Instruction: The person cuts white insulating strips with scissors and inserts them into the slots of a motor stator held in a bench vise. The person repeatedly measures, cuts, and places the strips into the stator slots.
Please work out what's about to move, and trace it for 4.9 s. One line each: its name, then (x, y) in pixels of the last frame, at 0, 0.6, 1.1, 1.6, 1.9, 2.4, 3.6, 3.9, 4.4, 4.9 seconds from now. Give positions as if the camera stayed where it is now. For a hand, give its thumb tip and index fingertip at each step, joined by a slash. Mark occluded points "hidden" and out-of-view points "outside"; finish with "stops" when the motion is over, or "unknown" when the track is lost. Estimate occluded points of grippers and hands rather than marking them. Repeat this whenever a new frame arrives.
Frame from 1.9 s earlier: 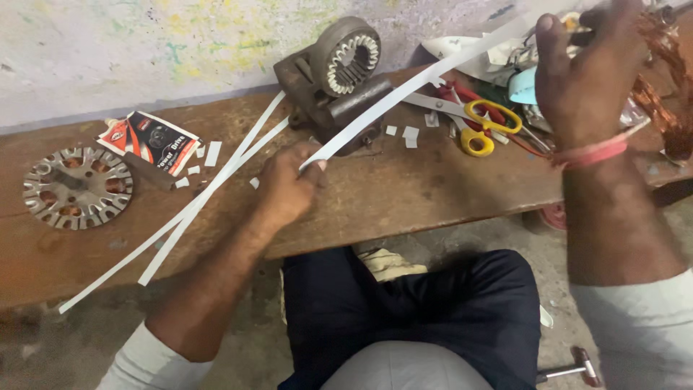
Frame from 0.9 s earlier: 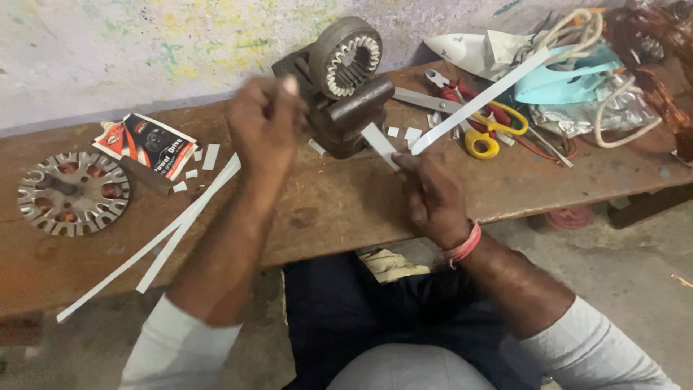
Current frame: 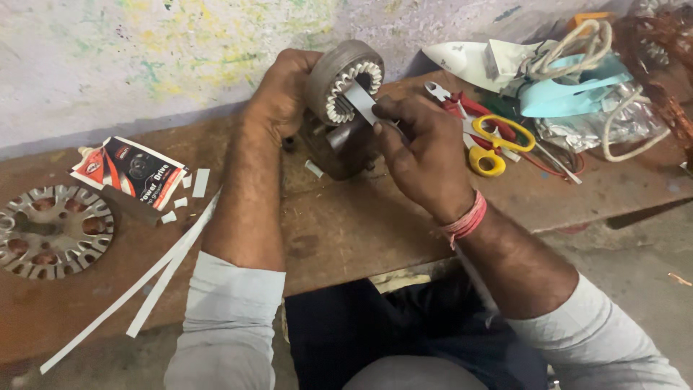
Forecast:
long white insulating strip: (366, 106) (436, 222) (416, 193) (411, 194) (410, 195) (411, 195) (449, 139) (461, 120) (451, 99) (494, 86)
yellow-handled scissors: (476, 130) (476, 130) (476, 130) (476, 130) (476, 130) (476, 130) (476, 130) (476, 130) (476, 130) (446, 124)
left hand: (335, 87)/(347, 76) (341, 86)/(351, 77) (338, 81)/(344, 76) (340, 88)/(347, 81) (340, 86)/(347, 80) (342, 84)/(346, 81) (408, 132)/(402, 124) (387, 118)/(391, 115) (382, 166)/(379, 162) (378, 168)/(374, 165)
right hand: (385, 126)/(382, 110) (370, 111)/(379, 113) (370, 100)/(370, 113) (372, 97)/(370, 110) (372, 98)/(370, 110) (372, 98)/(370, 107) (426, 125)/(428, 121) (474, 144)/(455, 120) (512, 42)/(509, 11) (476, 142)/(479, 132)

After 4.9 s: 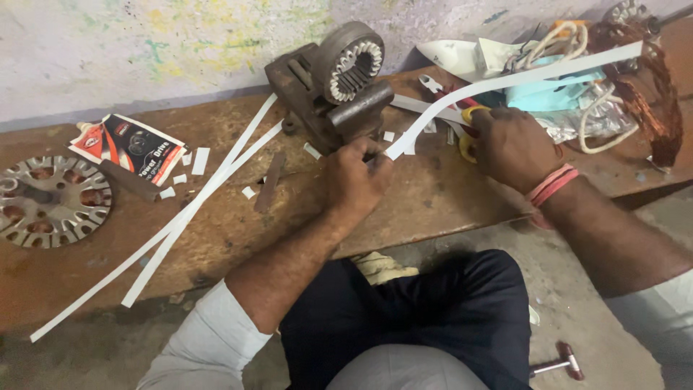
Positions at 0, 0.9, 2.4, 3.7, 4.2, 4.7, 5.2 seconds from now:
long white insulating strip: (496, 83) (482, 83) (480, 89) (488, 86) (477, 98) (469, 104) (467, 103)
yellow-handled scissors: (453, 115) (521, 223) (457, 226) (440, 131) (449, 136) stops
left hand: (384, 157)/(380, 154) (382, 152)/(385, 156) (386, 154)/(389, 158) (406, 171)/(414, 165) (403, 176)/(411, 146) (403, 178)/(405, 155) (399, 180)/(398, 176)
right hand: (476, 137)/(479, 128) (559, 253)/(528, 221) (482, 256)/(459, 237) (457, 153)/(460, 152) (417, 178)/(407, 168) (413, 187)/(406, 172) (411, 187)/(408, 179)

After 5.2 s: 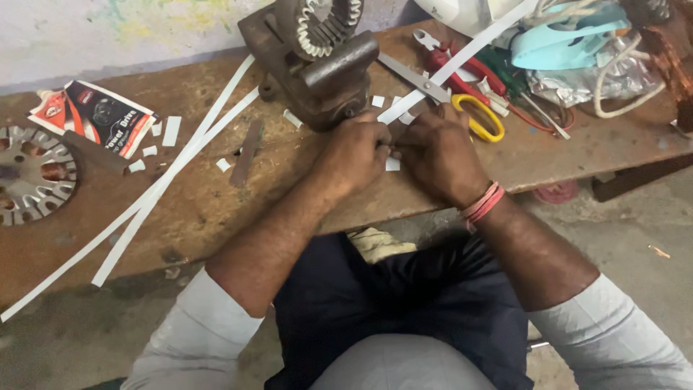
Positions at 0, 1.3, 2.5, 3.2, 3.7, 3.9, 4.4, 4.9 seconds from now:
yellow-handled scissors: (441, 94) (441, 94) (498, 133) (526, 156) (524, 149) (523, 151) (541, 158) (517, 168)
left hand: (387, 148)/(385, 143) (378, 154)/(384, 151) (407, 154)/(388, 133) (394, 167)/(391, 149) (397, 170)/(392, 154) (396, 169)/(391, 153) (406, 176)/(391, 148) (410, 176)/(388, 137)
right hand: (399, 155)/(396, 146) (414, 163)/(402, 154) (458, 93)/(453, 91) (425, 144)/(437, 140) (421, 147)/(432, 145) (420, 151)/(435, 149) (437, 144)/(429, 127) (415, 162)/(406, 147)

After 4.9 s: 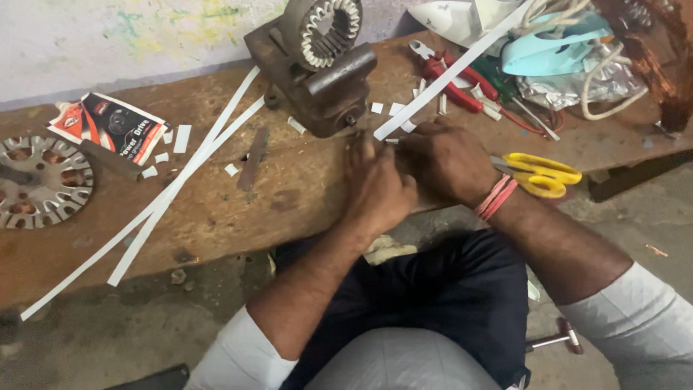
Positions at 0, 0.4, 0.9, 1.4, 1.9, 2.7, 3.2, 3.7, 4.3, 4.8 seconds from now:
long white insulating strip: (455, 69) (465, 65) (462, 63) (462, 64) (460, 56) (460, 54) (453, 42) stops
short white insulation piece: (400, 149) (400, 149) (400, 149) (400, 149) (400, 149) (389, 142) (375, 84) (289, 19) (285, 21) (291, 30)
left hand: (409, 178)/(387, 141) (377, 167)/(399, 119) (376, 162)/(385, 134) (374, 156)/(385, 132) (374, 152)/(383, 125) (376, 151)/(390, 117) (349, 122)/(359, 107) (337, 118)/(342, 101) stops
right hand: (413, 163)/(404, 149) (421, 163)/(405, 147) (425, 165)/(405, 148) (429, 177)/(402, 157) (411, 174)/(395, 165) (408, 152)/(413, 137) (400, 95)/(398, 88) (336, 74)/(325, 46) (336, 67)/(320, 47) (341, 50)/(322, 22)

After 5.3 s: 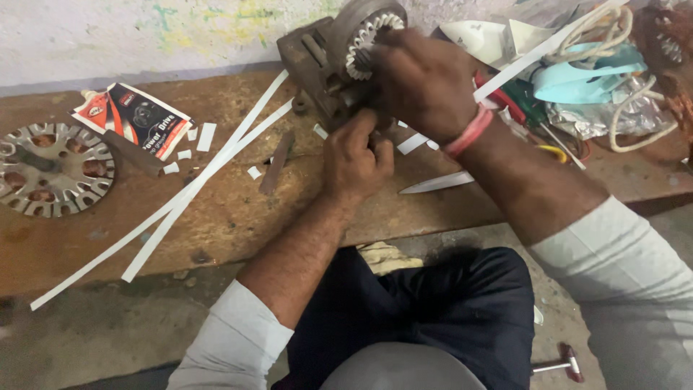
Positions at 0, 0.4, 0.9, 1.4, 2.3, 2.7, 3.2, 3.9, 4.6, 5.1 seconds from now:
long white insulating strip: (509, 73) (503, 84) (501, 91) (513, 83) (513, 83) (505, 89) stops
left hand: (378, 135)/(379, 122) (417, 155)/(423, 128) (412, 147)/(417, 133) (420, 165)/(423, 158) (409, 171)/(417, 143) (409, 170)/(419, 137) (409, 172)/(418, 139) (408, 175)/(420, 143) (409, 175)/(417, 153) (409, 172)/(418, 151)
right hand: (386, 70)/(378, 55) (430, 140)/(434, 137) (516, 277)/(513, 248) (496, 272)/(499, 256) (426, 174)/(419, 164) (426, 175)/(420, 168) (422, 177)/(411, 165) (422, 181)/(418, 173) stops

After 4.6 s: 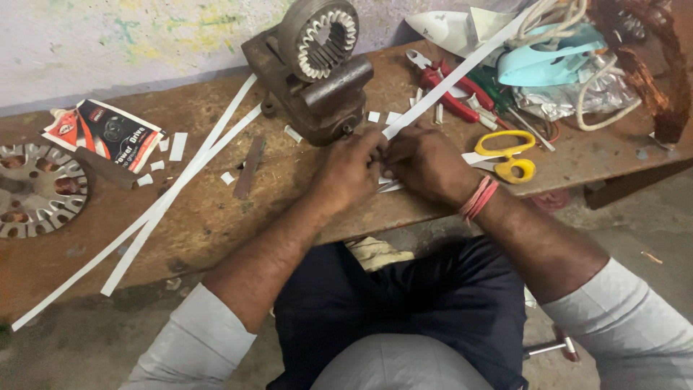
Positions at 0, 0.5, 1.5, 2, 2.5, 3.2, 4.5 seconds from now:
yellow-handled scissors: (472, 159) (472, 159) (472, 159) (472, 159) (472, 159) (472, 159) (509, 150)
left hand: (377, 165)/(382, 144) (377, 163)/(383, 141) (375, 165)/(383, 149) (377, 165)/(373, 159) (375, 170)/(373, 167) (365, 178)/(374, 170) (380, 190)/(376, 166)
right hand: (391, 173)/(388, 164) (390, 174)/(387, 163) (390, 175)/(390, 166) (388, 172)/(384, 159) (392, 172)/(387, 165) (414, 182)/(398, 164) (427, 158)/(414, 137)

